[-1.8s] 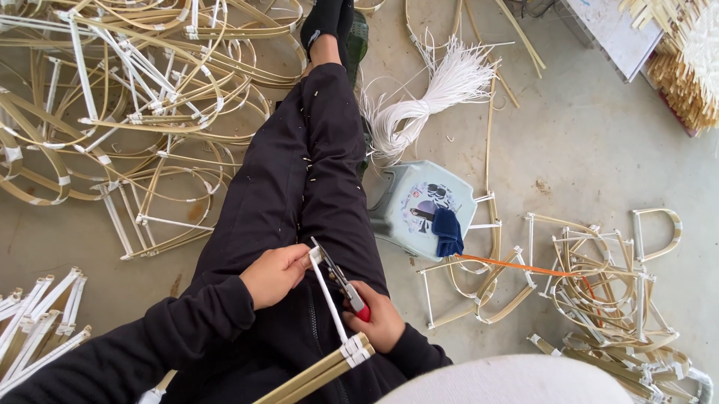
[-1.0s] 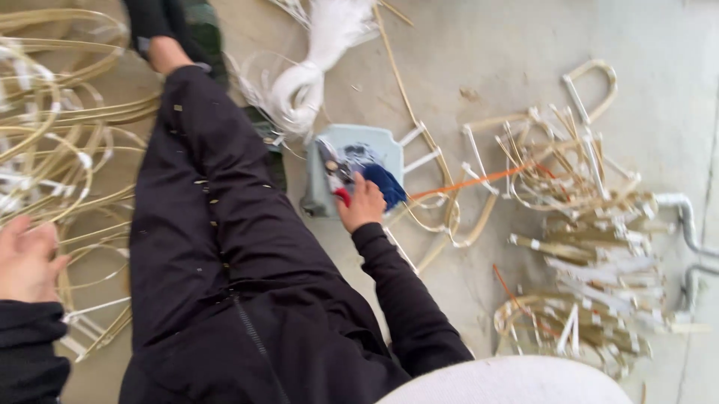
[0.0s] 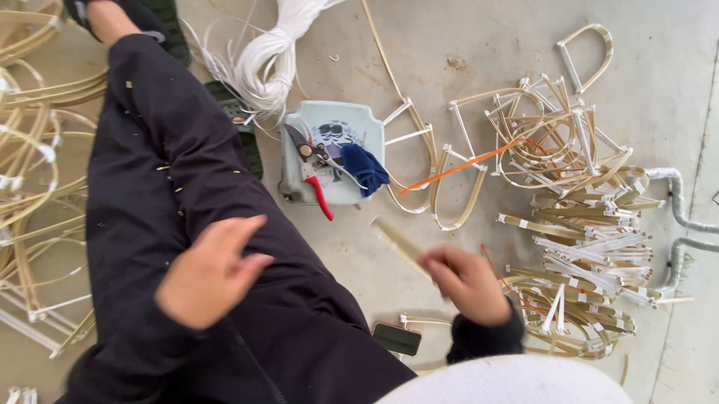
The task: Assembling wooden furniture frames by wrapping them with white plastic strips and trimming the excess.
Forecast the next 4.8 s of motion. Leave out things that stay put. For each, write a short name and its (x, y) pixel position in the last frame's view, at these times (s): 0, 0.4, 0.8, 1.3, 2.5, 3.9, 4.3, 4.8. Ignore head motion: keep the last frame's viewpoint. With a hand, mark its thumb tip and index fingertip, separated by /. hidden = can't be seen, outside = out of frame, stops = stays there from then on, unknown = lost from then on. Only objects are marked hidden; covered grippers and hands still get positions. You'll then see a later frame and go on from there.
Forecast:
dark blue cloth: (364, 168) (364, 168) (364, 168) (364, 168) (257, 244) (287, 228) (268, 245) (267, 252)
U-shaped bamboo frame with white crossbars: (407, 247) (306, 219) (218, 248) (244, 239) (307, 206) (307, 244) (296, 228) (298, 229)
left hand: (268, 261)/(260, 218) (209, 255)/(207, 225) (172, 273)/(187, 241) (182, 262)/(201, 240) (260, 272)/(273, 248) (264, 282)/(276, 254) (267, 284)/(281, 254) (267, 282)/(270, 273)
right hand: (434, 265)/(423, 265) (470, 326)/(483, 240) (310, 324)/(297, 282) (306, 329)/(306, 315) (277, 240)/(268, 221) (287, 238)/(288, 226) (268, 251)/(264, 235) (274, 257)/(269, 244)

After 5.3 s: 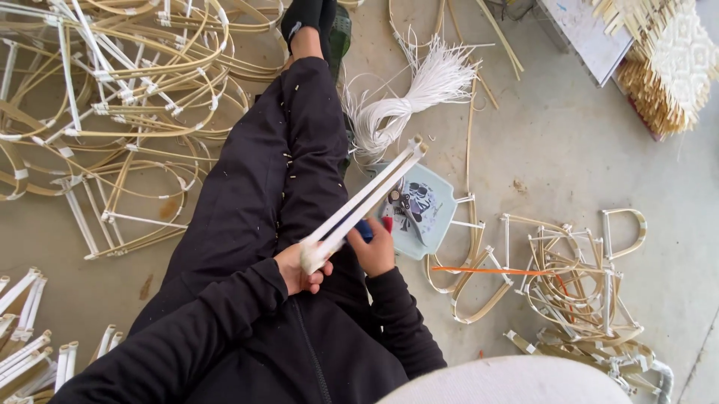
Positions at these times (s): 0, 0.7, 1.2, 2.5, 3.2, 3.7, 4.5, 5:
dark blue cloth: (363, 230) (333, 239) (397, 251) hidden (358, 212) (396, 207) (444, 201) (444, 201)
U-shaped bamboo frame with white crossbars: (354, 215) (336, 252) (298, 252) (343, 212) (359, 225) (350, 207) (341, 179) (337, 226)
left hand: (326, 252)/(332, 252) (325, 258)/(336, 256) (309, 245)/(323, 250) (319, 250)/(331, 242) (309, 256)/(329, 242) (308, 262)/(325, 245) (281, 216)/(287, 192) (288, 190)/(268, 145)
right hand: (350, 230)/(356, 217) (337, 251)/(340, 235) (386, 254)/(393, 242) (338, 248)/(335, 235) (356, 235)/(346, 214) (360, 237)/(349, 222) (398, 231)/(391, 194) (377, 242)/(375, 219)

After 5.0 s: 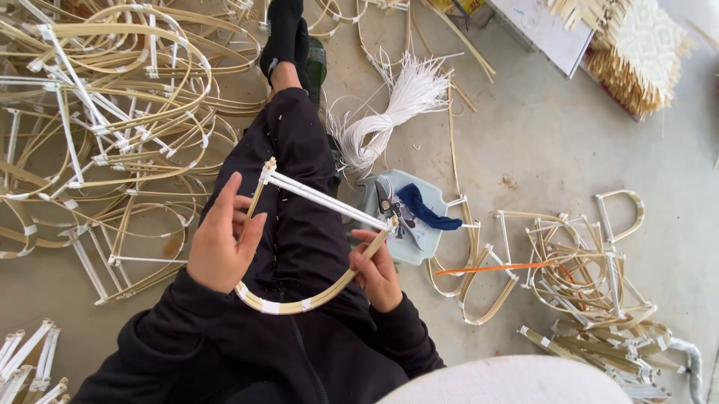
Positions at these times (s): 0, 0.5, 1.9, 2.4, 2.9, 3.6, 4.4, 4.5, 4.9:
U-shaped bamboo frame with white crossbars: (315, 245) (305, 254) (289, 226) hidden hidden hidden hidden hidden hidden
U-shaped bamboo frame with white crossbars: (456, 242) (456, 242) (456, 242) (456, 242) (457, 242) (441, 247) (310, 254) (313, 249) (354, 229)
left hand: (261, 217)/(236, 176) (248, 199)/(250, 193) (195, 167)/(212, 170) (188, 202)/(197, 200) (218, 221)/(223, 219) (356, 271)/(355, 224) (292, 255)/(305, 249) (292, 253)/(302, 245) (301, 277)/(309, 258)
right hand: (359, 256)/(355, 234) (347, 300)/(348, 270) (375, 230)/(354, 220) (424, 287)/(433, 284) (440, 266)/(444, 265) (486, 312)/(452, 321) (353, 338)/(336, 340) (350, 331)/(332, 334) (388, 247)/(372, 229)

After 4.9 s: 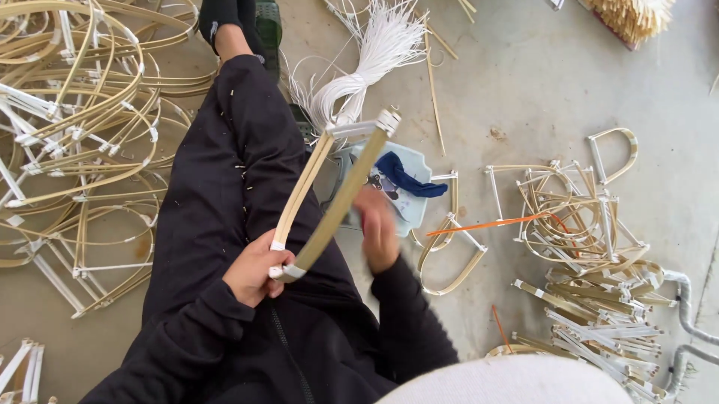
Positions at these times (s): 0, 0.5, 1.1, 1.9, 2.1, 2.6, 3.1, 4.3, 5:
dark blue cloth: (407, 178) (404, 198) (326, 184) (284, 245) (296, 222) (293, 218) (314, 207) (328, 192) (305, 221)
U-shaped bamboo frame with white crossbars: (331, 196) (303, 194) (312, 221) (322, 192) (319, 163) (328, 235) (331, 218) (255, 212) (265, 223)
left hand: (284, 253)/(291, 231) (280, 264)/(297, 247) (269, 280)/(286, 245) (261, 251)/(269, 216) (237, 224)/(207, 181) (287, 281)/(311, 266) (271, 273)/(288, 241) (269, 251)/(291, 240) (260, 234)/(277, 220)
right hand: (370, 212)/(353, 194) (410, 200)/(408, 181) (328, 219)/(315, 203) (298, 258)/(290, 228) (313, 237)/(304, 210) (311, 236)/(301, 211) (316, 234)/(303, 211) (317, 194)/(322, 182) (317, 241)/(307, 217)

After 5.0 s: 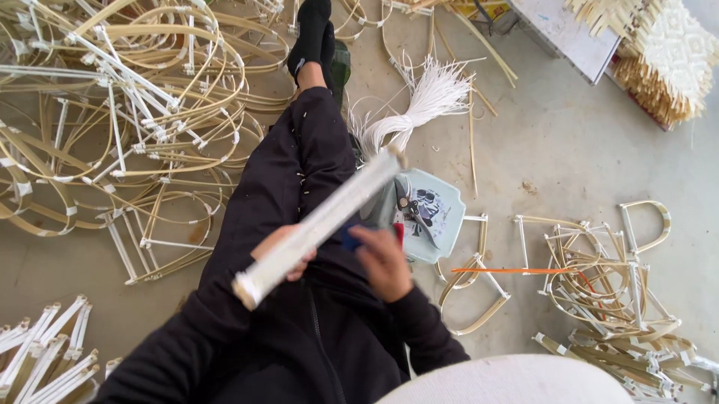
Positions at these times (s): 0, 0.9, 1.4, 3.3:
dark blue cloth: (352, 236) (359, 244) (447, 218) (400, 161)
U-shaped bamboo frame with white crossbars: (318, 230) (341, 219) (302, 246) hidden
left hand: (309, 241)/(324, 232) (290, 173)/(286, 147) (260, 166)/(279, 154) (283, 171)/(285, 183)
right hand: (360, 255)/(355, 232) (365, 249)/(362, 236) (444, 223)/(451, 206) (356, 185)/(381, 170)

